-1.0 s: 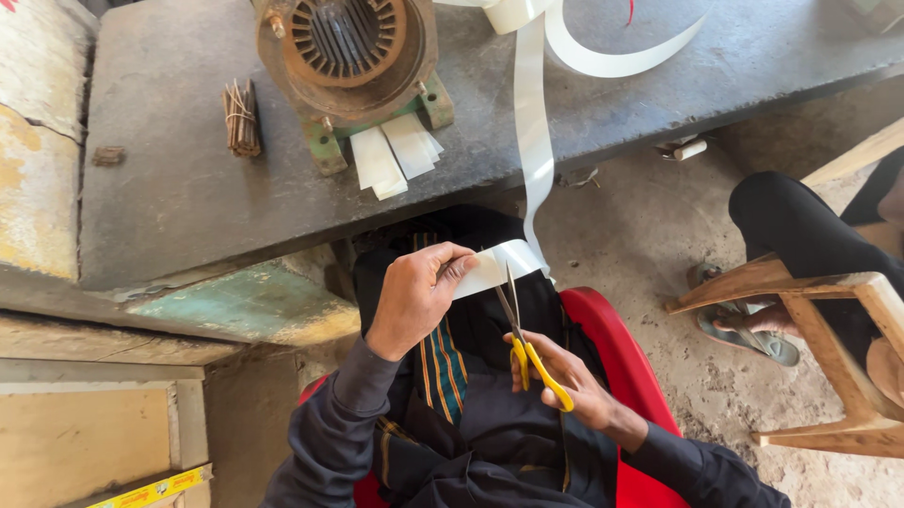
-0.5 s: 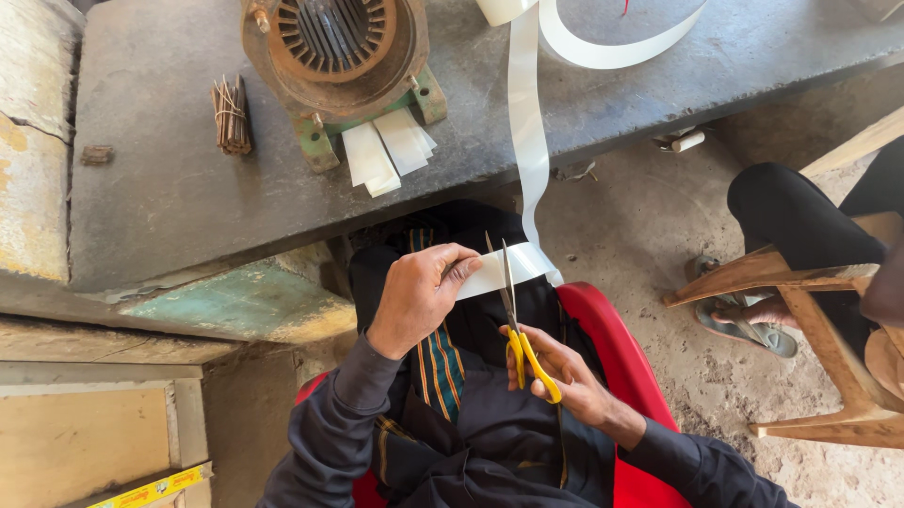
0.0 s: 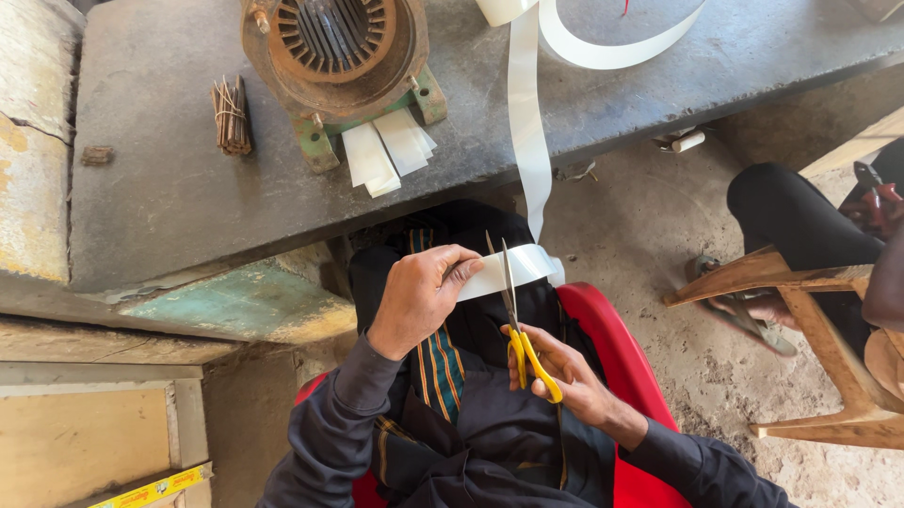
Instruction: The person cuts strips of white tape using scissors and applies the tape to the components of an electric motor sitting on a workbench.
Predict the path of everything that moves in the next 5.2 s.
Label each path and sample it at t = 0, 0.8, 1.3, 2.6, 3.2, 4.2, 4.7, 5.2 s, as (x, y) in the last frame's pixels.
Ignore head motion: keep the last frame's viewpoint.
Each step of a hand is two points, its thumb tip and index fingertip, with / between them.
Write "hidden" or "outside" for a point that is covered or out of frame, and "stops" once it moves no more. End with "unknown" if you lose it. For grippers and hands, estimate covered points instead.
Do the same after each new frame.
yellow-handled scissors: (517, 336) (494, 238) (485, 235) (487, 281) (461, 355) stops
long white tape ribbon: (533, 158) (527, 128) (525, 132) stops
short white tape strip: hidden hidden hidden (424, 212) (451, 286) (398, 320) stops
short white tape strip: hidden hidden hidden hidden hidden (405, 158) (392, 142) (399, 144)
left hand: (479, 263)/(478, 257) (456, 160)/(452, 158) (450, 166)/(445, 163) (425, 199)/(421, 197) (447, 274)/(445, 266) (397, 293)/(393, 284) (392, 288)/(387, 280) (395, 284)/(388, 284)
right hand: (533, 385)/(507, 326) (502, 283)/(476, 235) (490, 280)/(472, 238) (501, 325)/(504, 277) (495, 342)/(489, 311) (438, 193)/(423, 189) (413, 156)/(396, 147) (437, 246)/(433, 219)

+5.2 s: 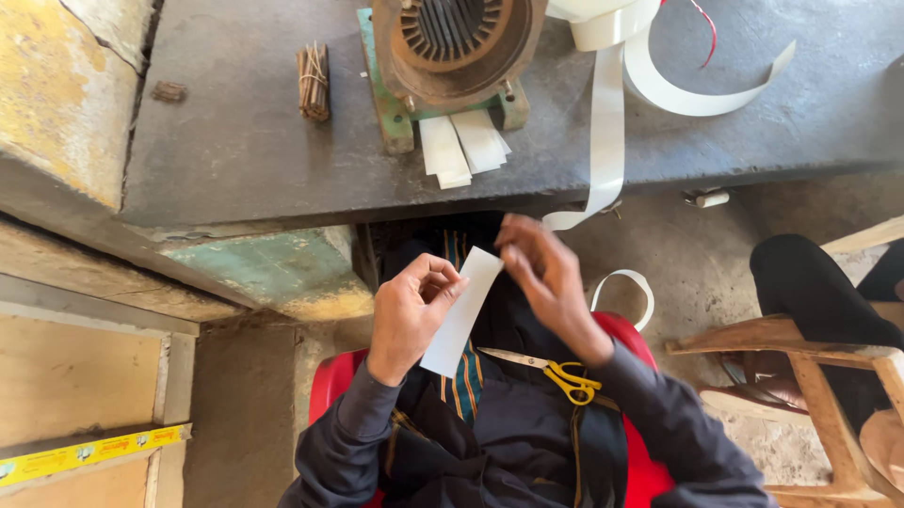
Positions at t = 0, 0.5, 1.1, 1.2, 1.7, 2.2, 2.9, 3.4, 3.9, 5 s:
long white tape ribbon: (607, 152) (607, 152) (607, 152) (607, 152) (607, 152) (607, 152) (607, 152) (607, 152) (607, 152) (678, 253)
short white tape strip: (462, 312) (557, 319) (557, 347) (552, 351) (579, 285) (655, 274) (630, 270) (489, 269) (480, 290) (593, 356)
left hand: (465, 282)/(457, 280) (530, 314)/(510, 303) (530, 327)/(514, 326) (530, 329)/(515, 326) (529, 327)/(516, 324) (543, 334)/(528, 331) (542, 337)/(531, 282) (474, 294)/(479, 284) (451, 290)/(439, 277) (588, 346)/(586, 336)
right hand: (508, 252)/(507, 224) (554, 310)/(571, 283) (538, 332)/(536, 319) (537, 332)/(536, 322) (578, 266)/(577, 257) (635, 249)/(653, 249) (631, 261)/(657, 216) (676, 246)/(680, 234) (636, 249)/(637, 220) (737, 219)/(729, 207)

